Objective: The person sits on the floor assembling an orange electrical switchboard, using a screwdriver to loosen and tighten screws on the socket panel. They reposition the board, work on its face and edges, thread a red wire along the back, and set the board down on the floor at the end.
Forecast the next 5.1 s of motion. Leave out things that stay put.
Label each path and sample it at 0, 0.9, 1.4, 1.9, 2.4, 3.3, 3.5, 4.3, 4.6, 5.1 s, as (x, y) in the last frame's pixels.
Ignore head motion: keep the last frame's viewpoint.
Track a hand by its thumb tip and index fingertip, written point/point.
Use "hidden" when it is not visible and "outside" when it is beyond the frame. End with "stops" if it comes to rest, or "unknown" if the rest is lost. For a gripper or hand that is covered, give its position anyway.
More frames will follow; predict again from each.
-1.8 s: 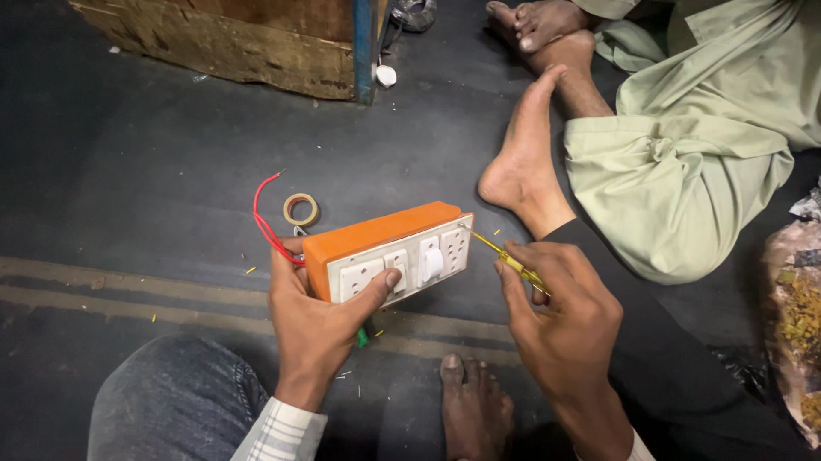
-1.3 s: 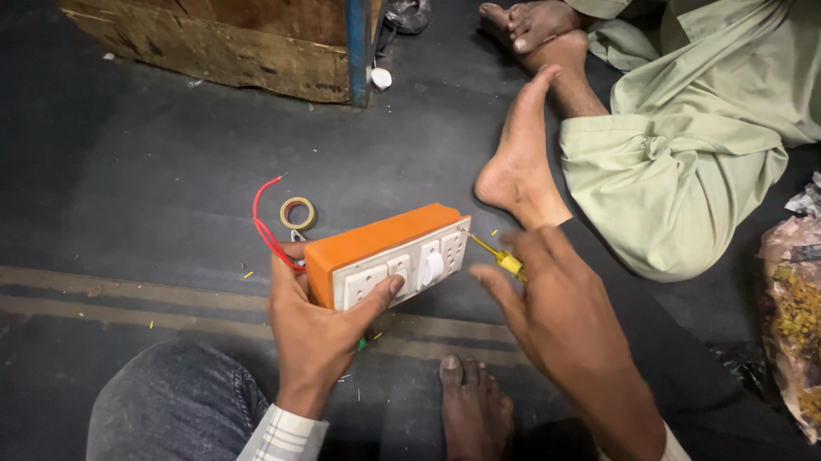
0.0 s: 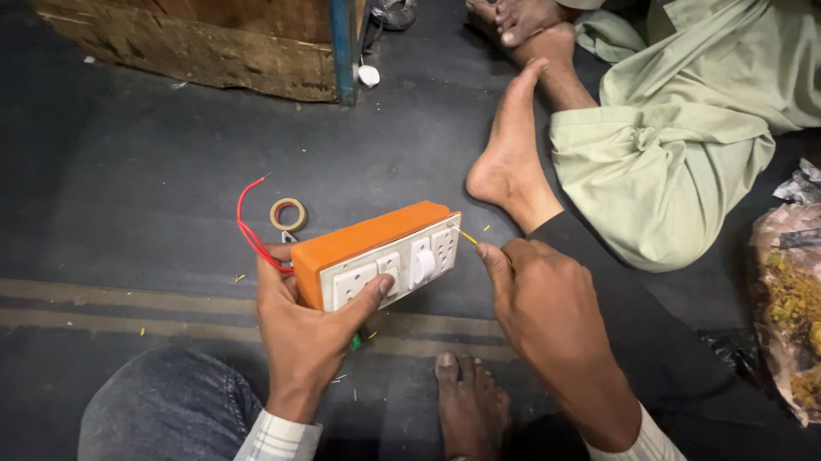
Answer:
orange switchboard with white socket panel and red wire: (377, 257) (403, 297) stops
yellow screwdriver: (472, 241) (482, 273) (461, 260) (449, 246) (452, 252) stops
left hand: (383, 278)/(320, 248) (401, 293)/(351, 277) (398, 288)/(334, 270) (397, 289)/(343, 275) (399, 290)/(352, 279) (399, 293)/(351, 276) (398, 296)/(350, 281) stops
right hand: (484, 250)/(503, 265) (484, 283)/(488, 267) (466, 275)/(467, 247) (457, 247)/(472, 242) (451, 242)/(474, 245) (464, 250)/(485, 245) (458, 267)/(459, 237) (459, 254)/(473, 247) (459, 252)/(453, 239) (463, 251)/(454, 235)

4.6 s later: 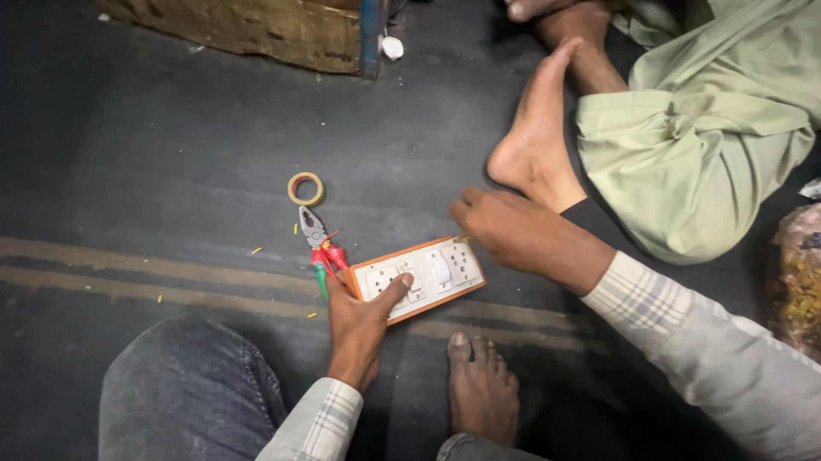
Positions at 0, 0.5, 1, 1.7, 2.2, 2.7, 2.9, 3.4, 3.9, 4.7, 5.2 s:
orange switchboard with white socket panel and red wire: (416, 278) (416, 277) (415, 278) (416, 272) (420, 255) (421, 236) (422, 235) (424, 238) (430, 243) stops
yellow screwdriver: (464, 238) (467, 238) (462, 238) (463, 233) (483, 224) (360, 372) (354, 387) (367, 371) (453, 267) (452, 262) (438, 269)
left hand: (408, 278)/(365, 268) (408, 278)/(364, 265) (406, 278)/(361, 259) (404, 269)/(367, 260) (378, 240)/(363, 245) (376, 226)/(374, 216) (373, 223)/(378, 218) (371, 239)/(377, 223) (385, 258)/(370, 216) stops
right hand: (473, 236)/(468, 223) (477, 236)/(469, 219) (464, 247)/(472, 222) (464, 241)/(474, 221) (485, 230)/(506, 221) (368, 384)/(366, 365) (384, 389)/(368, 373) (372, 380)/(373, 367) (418, 284)/(417, 277) (415, 279)/(427, 272) (412, 281)/(418, 272)

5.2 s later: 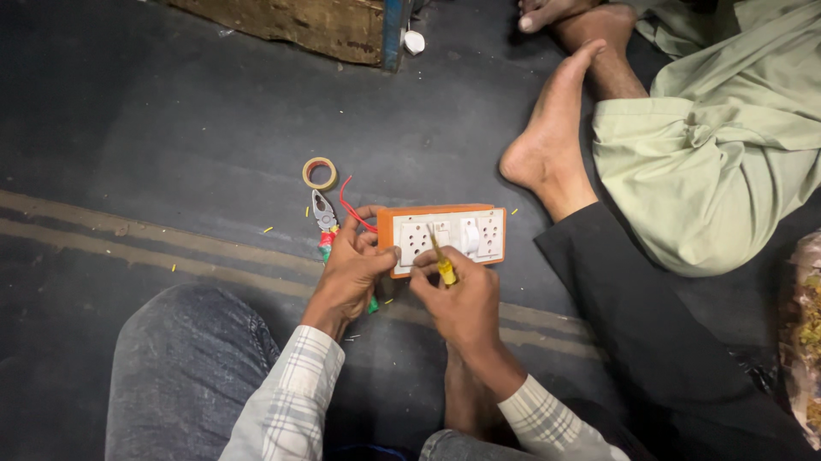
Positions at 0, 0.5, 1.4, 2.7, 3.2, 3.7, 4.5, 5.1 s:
yellow screwdriver: (444, 264) (423, 277) (474, 306) (447, 283) (444, 281) (466, 297) (445, 283) (466, 296)
left hand: (396, 253)/(381, 210) (398, 253)/(383, 212) (414, 254)/(391, 209) (416, 256)/(391, 209) (421, 259)/(395, 214) (426, 257)/(400, 216) stops
right hand: (418, 274)/(424, 265) (407, 284)/(417, 274) (469, 313)/(474, 296) (459, 287)/(472, 291) (450, 293)/(473, 293) (446, 329)/(463, 283) (455, 296)/(472, 291) (464, 310)/(465, 277)

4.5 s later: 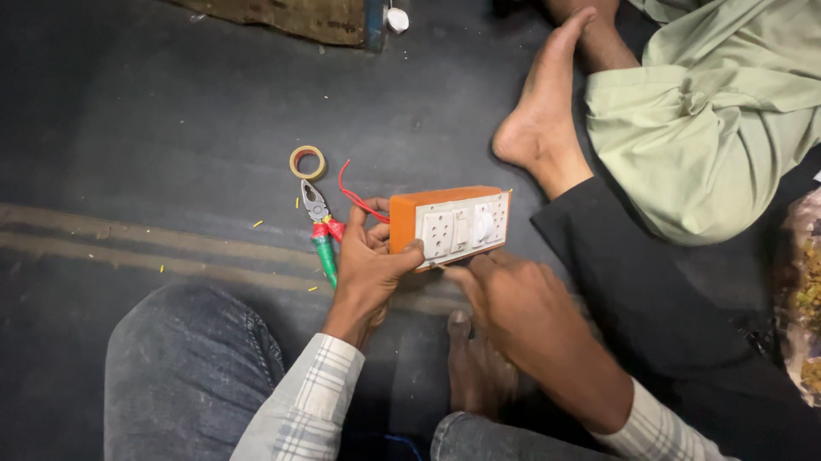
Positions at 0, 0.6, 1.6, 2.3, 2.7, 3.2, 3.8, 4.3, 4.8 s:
yellow screwdriver: (443, 268) (464, 280) (466, 278) (462, 275) (442, 266) (444, 268) (467, 276) (449, 272) (432, 271)
right hand: (453, 281)/(470, 275) (463, 294)/(462, 261) (457, 290)/(472, 277) (448, 286)/(463, 273) (455, 271)/(469, 272) (451, 271)/(471, 273) (461, 288)/(465, 276) (462, 291)/(462, 279) (439, 276)/(447, 283)

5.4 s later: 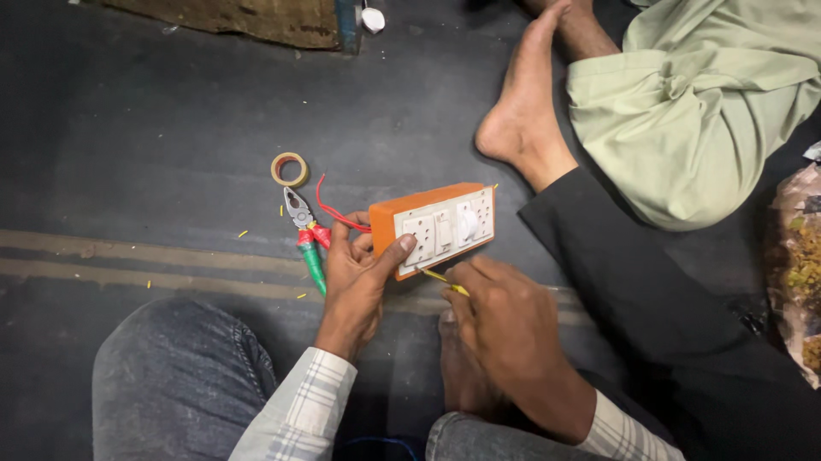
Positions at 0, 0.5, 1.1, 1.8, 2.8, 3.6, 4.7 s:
orange switchboard with white socket panel and red wire: (434, 229) (435, 229) (437, 234) (437, 234) (390, 164) (384, 211) (400, 231)
yellow screwdriver: (450, 286) (449, 282) (472, 298) (463, 295) (464, 271) (341, 337) (452, 203)
left hand: (408, 240)/(378, 214) (411, 243)/(381, 216) (418, 255)/(383, 232) (422, 258)/(388, 232) (329, 174)/(310, 156) (295, 190)/(302, 176) (367, 198)/(346, 193)
right hand: (447, 294)/(454, 286) (447, 295)/(440, 274) (445, 283)/(444, 313) (443, 283)/(448, 302) (463, 283)/(463, 284) (367, 347)/(352, 324) (401, 218)/(399, 206)

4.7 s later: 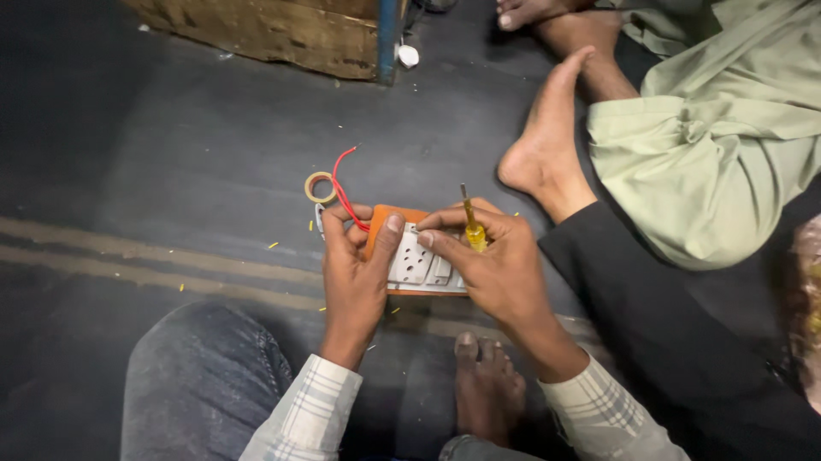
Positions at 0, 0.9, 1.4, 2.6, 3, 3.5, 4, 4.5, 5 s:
orange switchboard with white socket panel and red wire: (421, 252) (422, 260) (436, 243) (442, 252) (442, 253) (442, 250) (452, 255) stops
yellow screwdriver: (473, 228) (471, 230) (477, 250) (493, 276) (496, 277) (489, 269) (479, 268) (508, 286) (511, 289)
left hand: (392, 219)/(372, 212) (407, 234)/(379, 227) (421, 243)/(383, 230) (418, 237)/(396, 226) (420, 236)/(398, 226) (429, 240)/(401, 224) (442, 246)/(412, 228) (447, 246)/(418, 227) (452, 247)/(419, 225)
right hand: (423, 239)/(422, 228) (423, 242)/(430, 232) (434, 244)/(443, 243) (477, 278)/(486, 259) (480, 280)/(490, 259) (488, 272)/(492, 265) (494, 281)/(509, 291) (485, 285)/(496, 276) (483, 292)/(509, 281)

